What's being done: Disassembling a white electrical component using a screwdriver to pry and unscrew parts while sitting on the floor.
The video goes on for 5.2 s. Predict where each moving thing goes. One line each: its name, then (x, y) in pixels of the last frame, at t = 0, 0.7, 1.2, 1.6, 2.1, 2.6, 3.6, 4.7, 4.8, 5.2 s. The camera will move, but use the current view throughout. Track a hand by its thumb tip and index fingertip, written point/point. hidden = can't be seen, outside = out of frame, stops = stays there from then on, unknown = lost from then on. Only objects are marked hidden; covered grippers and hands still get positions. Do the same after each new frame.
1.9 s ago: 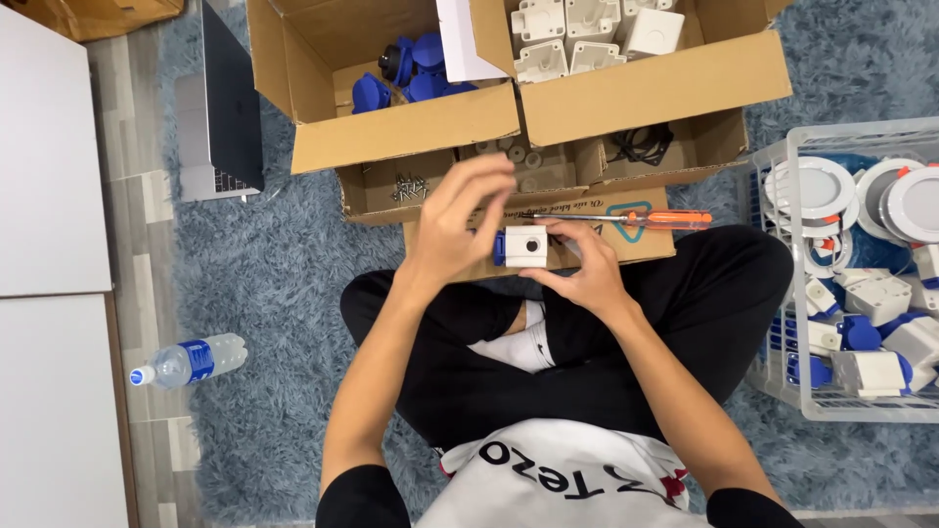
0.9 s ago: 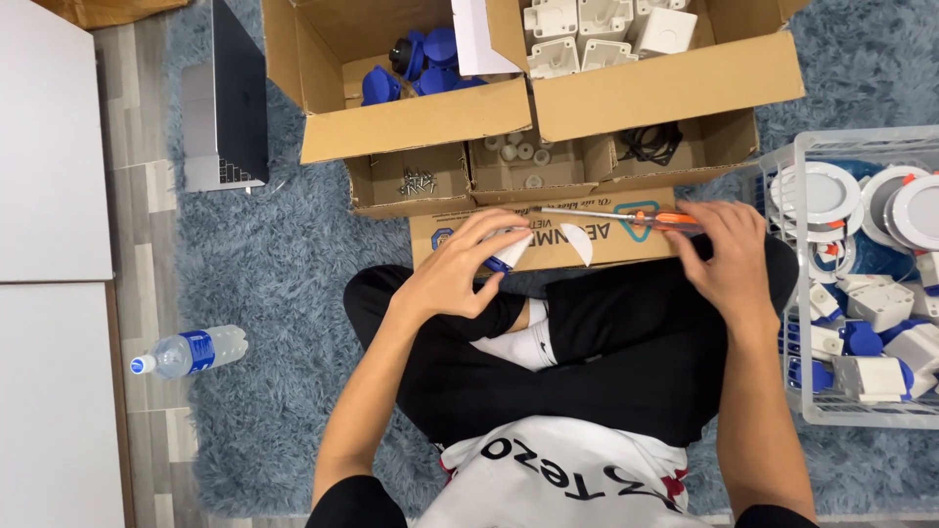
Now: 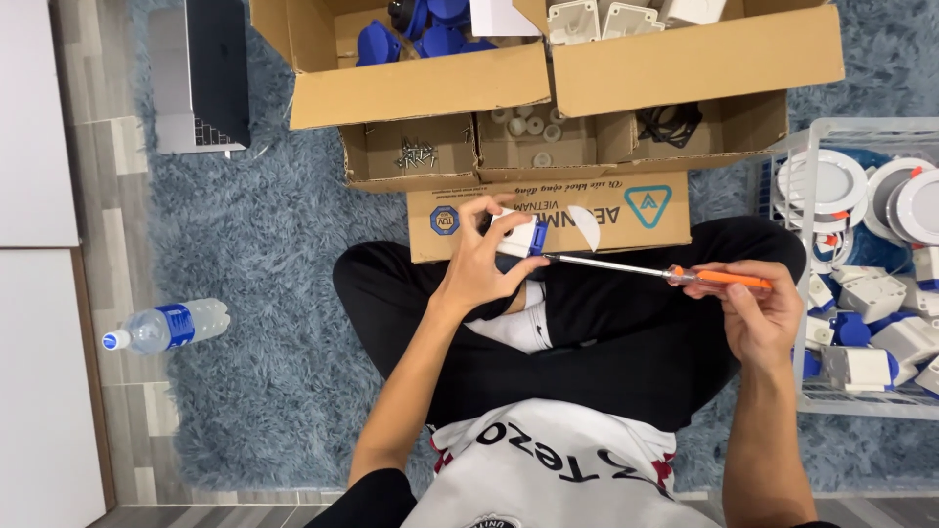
orange-handled screwdriver: (681, 276) (668, 266) stops
right hand: (736, 285)/(732, 271) (722, 275)/(715, 262) (725, 265)/(707, 261) (710, 256)/(700, 270) (698, 285)/(703, 265) (698, 259)/(686, 258) (693, 273)/(694, 257) (708, 252)/(685, 257) (699, 262)/(689, 259) (688, 288)/(704, 263)

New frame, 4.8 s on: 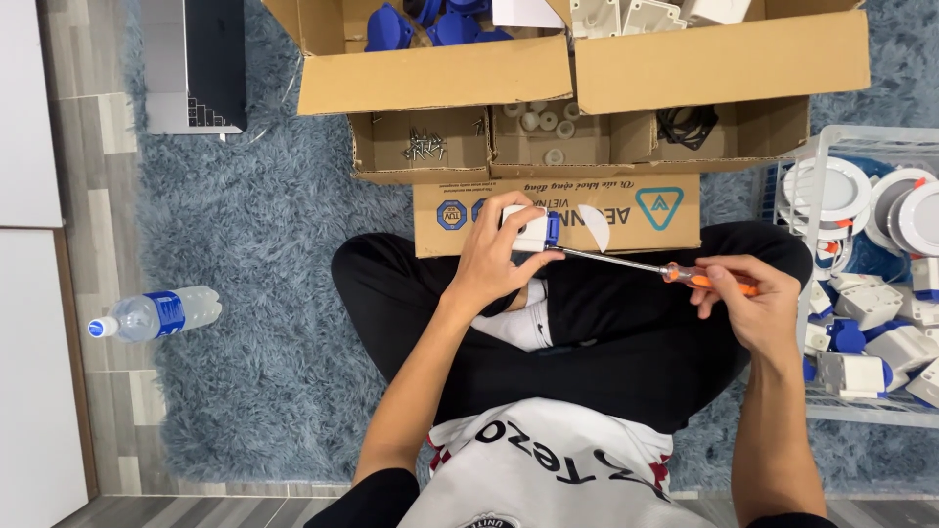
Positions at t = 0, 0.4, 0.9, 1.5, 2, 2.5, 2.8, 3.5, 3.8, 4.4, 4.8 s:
orange-handled screwdriver: (675, 273) (678, 269) (678, 272) (679, 274) (679, 273) (680, 270) (679, 275) (683, 269) (689, 272) (721, 263) (715, 246)
left hand: (562, 254)/(540, 212) (562, 252)/(541, 212) (562, 252)/(541, 212) (562, 251)/(541, 211) (562, 251)/(541, 211) (562, 251)/(541, 211) (560, 251)/(541, 211) (551, 247)/(540, 211) (556, 247)/(547, 211) (469, 170)/(478, 173) (503, 197)/(486, 200)
right hand: (710, 267)/(700, 264) (698, 292)/(715, 268) (705, 285)/(707, 272) (713, 277)/(706, 265) (697, 286)/(697, 261) (699, 292)/(714, 269) (717, 271)/(703, 266) (703, 291)/(712, 285) (709, 296)/(721, 291) (743, 291)/(758, 286) (758, 271)/(758, 258)

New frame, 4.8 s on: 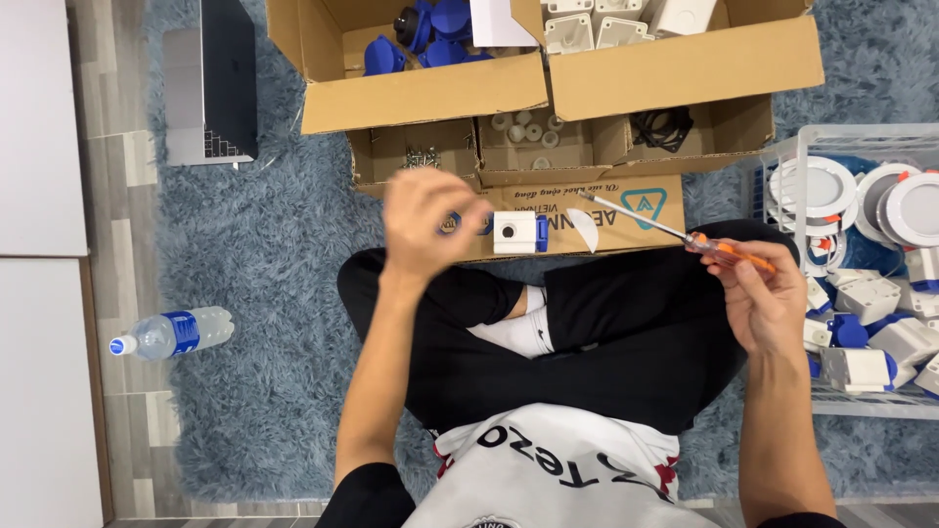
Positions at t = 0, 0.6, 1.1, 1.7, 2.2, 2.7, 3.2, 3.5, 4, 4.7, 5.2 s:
orange-handled screwdriver: (697, 242) (689, 256) (672, 257) (666, 258) (660, 266) stops
left hand: (487, 200)/(472, 203) (551, 259)/(534, 214) (542, 247)/(535, 230) (544, 254)/(543, 231) (543, 256)/(541, 229) (543, 256)/(541, 229) (542, 255)/(540, 228) (542, 256)/(540, 229) (543, 254)/(542, 228) (543, 254)/(540, 228) (542, 254)/(546, 220)
right hand: (740, 264)/(739, 251) (743, 266)/(738, 255) (721, 265)/(716, 254) (713, 260)/(703, 253) (692, 266)/(681, 264) (680, 285)/(690, 270) (690, 274)/(685, 263) (682, 284)/(692, 254) (685, 280)/(687, 261) (681, 280)/(688, 264) (689, 263)/(678, 258)

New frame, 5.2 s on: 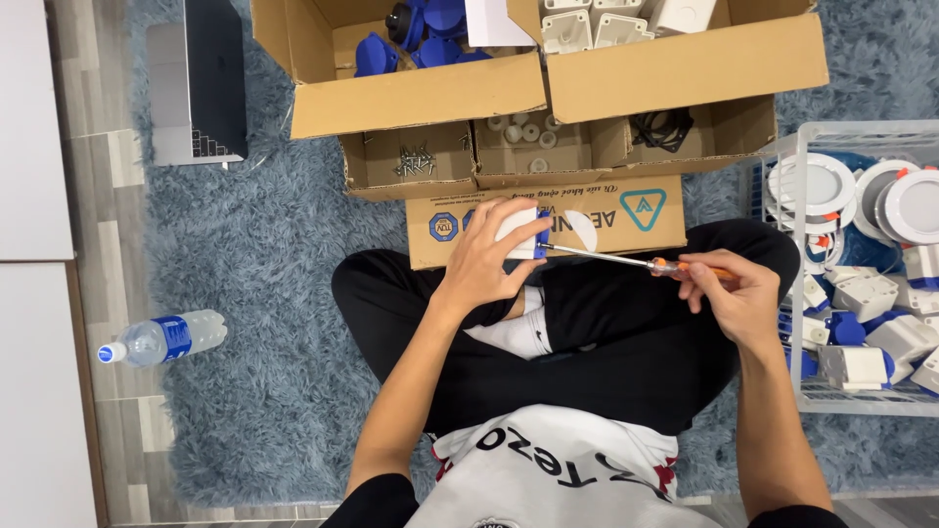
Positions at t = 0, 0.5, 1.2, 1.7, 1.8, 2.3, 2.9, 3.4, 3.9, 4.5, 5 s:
orange-handled screwdriver: (660, 267) (661, 263) (663, 266) (665, 265) (665, 264) (665, 266) (666, 267) (669, 266) (673, 261) (678, 260) (692, 257)
left hand: (543, 255)/(548, 221) (543, 255)/(548, 224) (542, 254)/(548, 223) (545, 254)/(549, 224) (545, 254)/(549, 224) (544, 254)/(550, 223) (549, 259)/(550, 223) (538, 244)/(553, 223) (546, 242)/(563, 216) (541, 239)/(549, 235) (455, 152)/(442, 164)
right hand: (692, 264)/(681, 259) (684, 273)/(682, 252) (702, 261)/(683, 255) (689, 285)/(699, 264) (686, 283)/(693, 256) (690, 281)/(694, 264) (691, 279)/(693, 264) (687, 282)/(690, 257) (701, 270)/(695, 256) (713, 272)/(706, 256) (725, 273)/(717, 256)

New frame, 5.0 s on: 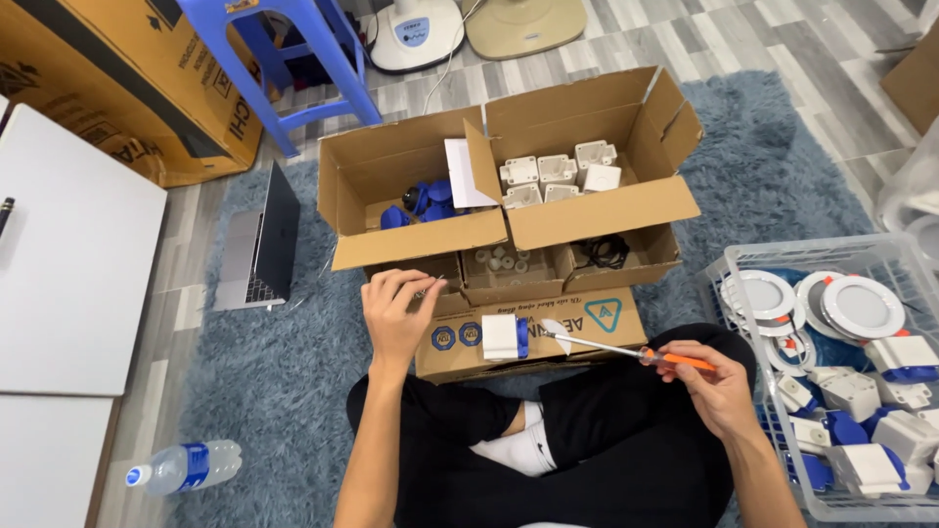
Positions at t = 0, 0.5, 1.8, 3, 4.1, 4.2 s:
orange-handled screwdriver: (648, 355) (657, 351) (643, 352) (633, 351) (627, 347) (627, 346)
left hand: (442, 278)/(433, 286) (523, 352)/(506, 315) (524, 341)/(510, 328) (520, 341)/(523, 326) stops
right hand: (678, 367)/(669, 353) (693, 365)/(685, 348) (686, 354)/(684, 347) (661, 341)/(655, 348) (649, 360)/(653, 338) (649, 363)/(654, 337)

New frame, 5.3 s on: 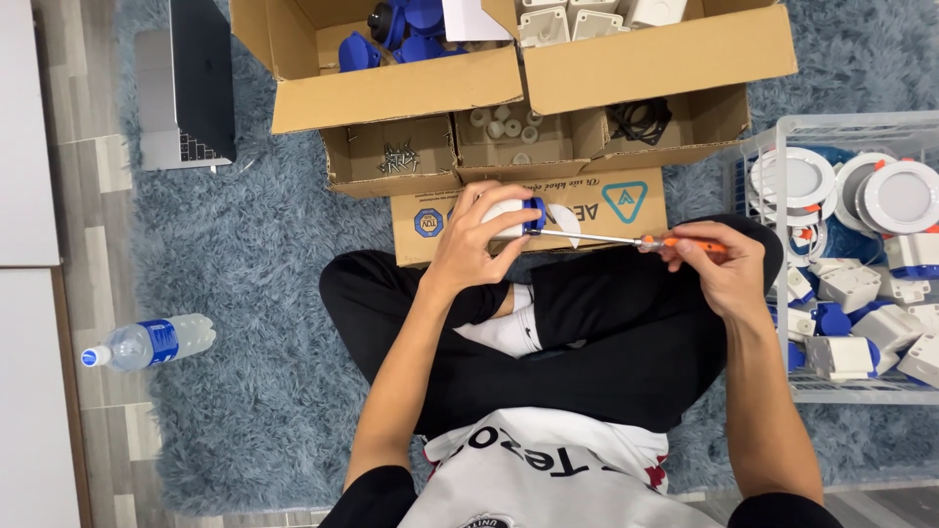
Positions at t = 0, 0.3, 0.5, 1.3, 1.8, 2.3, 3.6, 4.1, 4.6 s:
right hand: (676, 241)/(677, 229) (674, 254)/(686, 233) (694, 231)/(677, 228) (678, 242)/(676, 233) (687, 236)/(671, 236) (669, 259)/(681, 237) (680, 251)/(693, 229) (686, 232)/(693, 214) (689, 224)/(685, 220)

